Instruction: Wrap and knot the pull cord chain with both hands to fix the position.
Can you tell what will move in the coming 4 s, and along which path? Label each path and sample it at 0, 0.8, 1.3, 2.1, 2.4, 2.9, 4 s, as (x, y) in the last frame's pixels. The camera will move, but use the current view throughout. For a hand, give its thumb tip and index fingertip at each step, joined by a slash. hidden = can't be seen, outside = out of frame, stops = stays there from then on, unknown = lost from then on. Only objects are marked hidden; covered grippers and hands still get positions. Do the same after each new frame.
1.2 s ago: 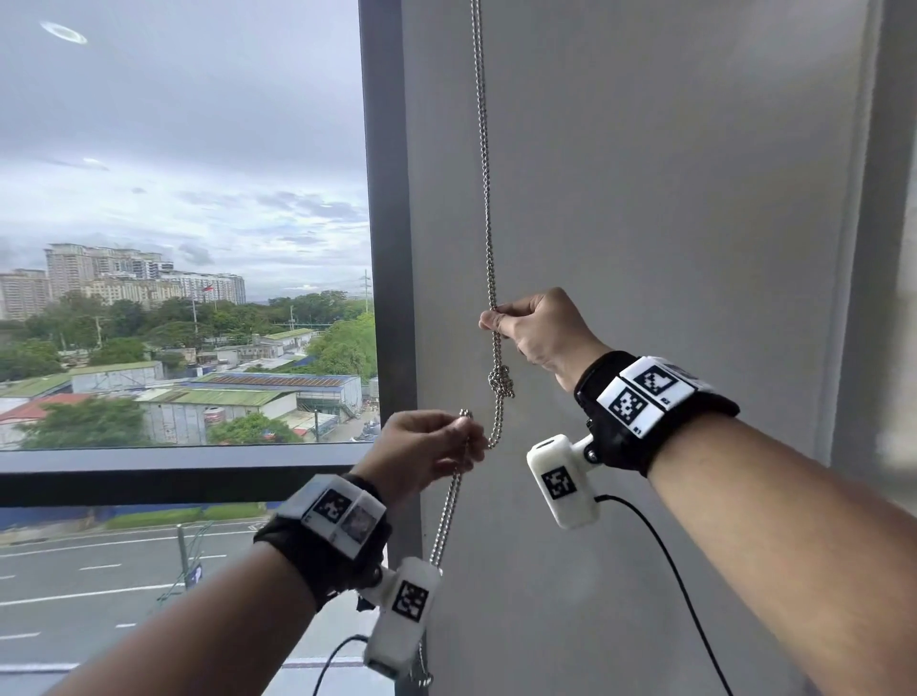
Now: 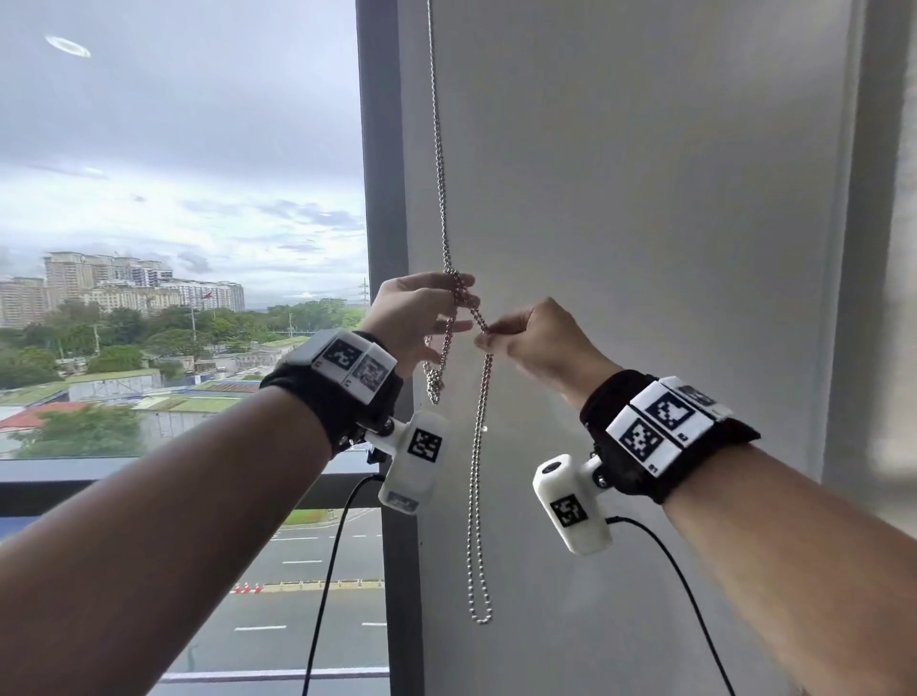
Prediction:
silver beaded pull cord chain: (456, 294) (474, 278) (479, 291) (473, 288) (480, 291) (494, 368) (473, 369)
left hand: (461, 309)/(475, 287) (476, 315)/(444, 290) (472, 315)/(456, 296) (441, 318)/(430, 321) (432, 342)/(428, 360) (488, 395)/(484, 402) (477, 362)/(474, 388)
right hand: (475, 337)/(479, 342) (478, 266)/(475, 269) (486, 283)/(479, 291) (481, 383)/(489, 385) (490, 380)/(499, 385) (479, 388)/(490, 393) (489, 415)/(493, 410)

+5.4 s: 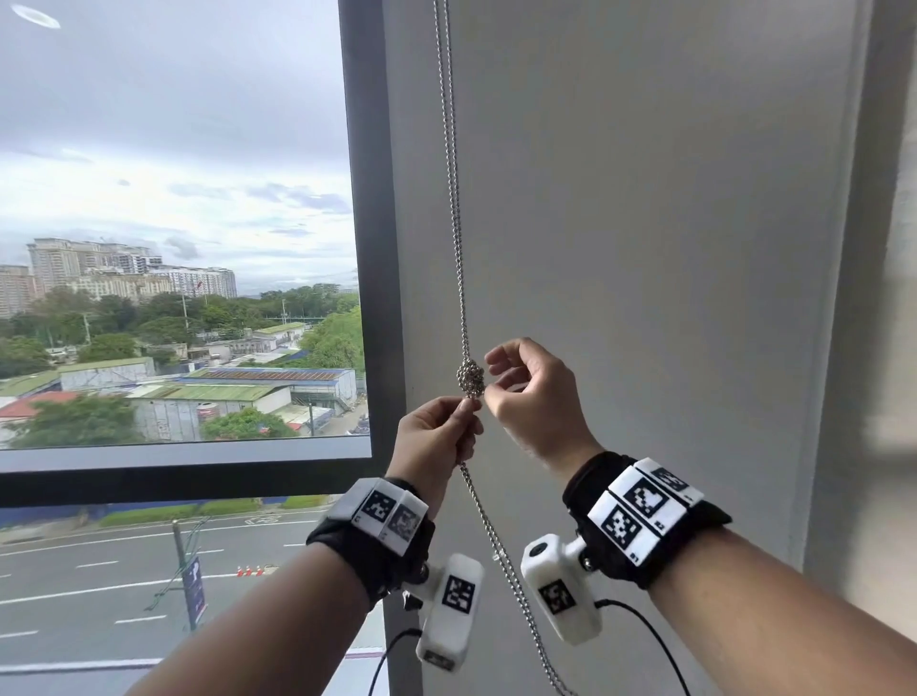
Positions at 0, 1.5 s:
silver beaded pull cord chain: (470, 376) (448, 369)
left hand: (472, 403)/(481, 409) (460, 455)/(459, 445)
right hand: (492, 385)/(488, 368) (446, 429)/(451, 433)

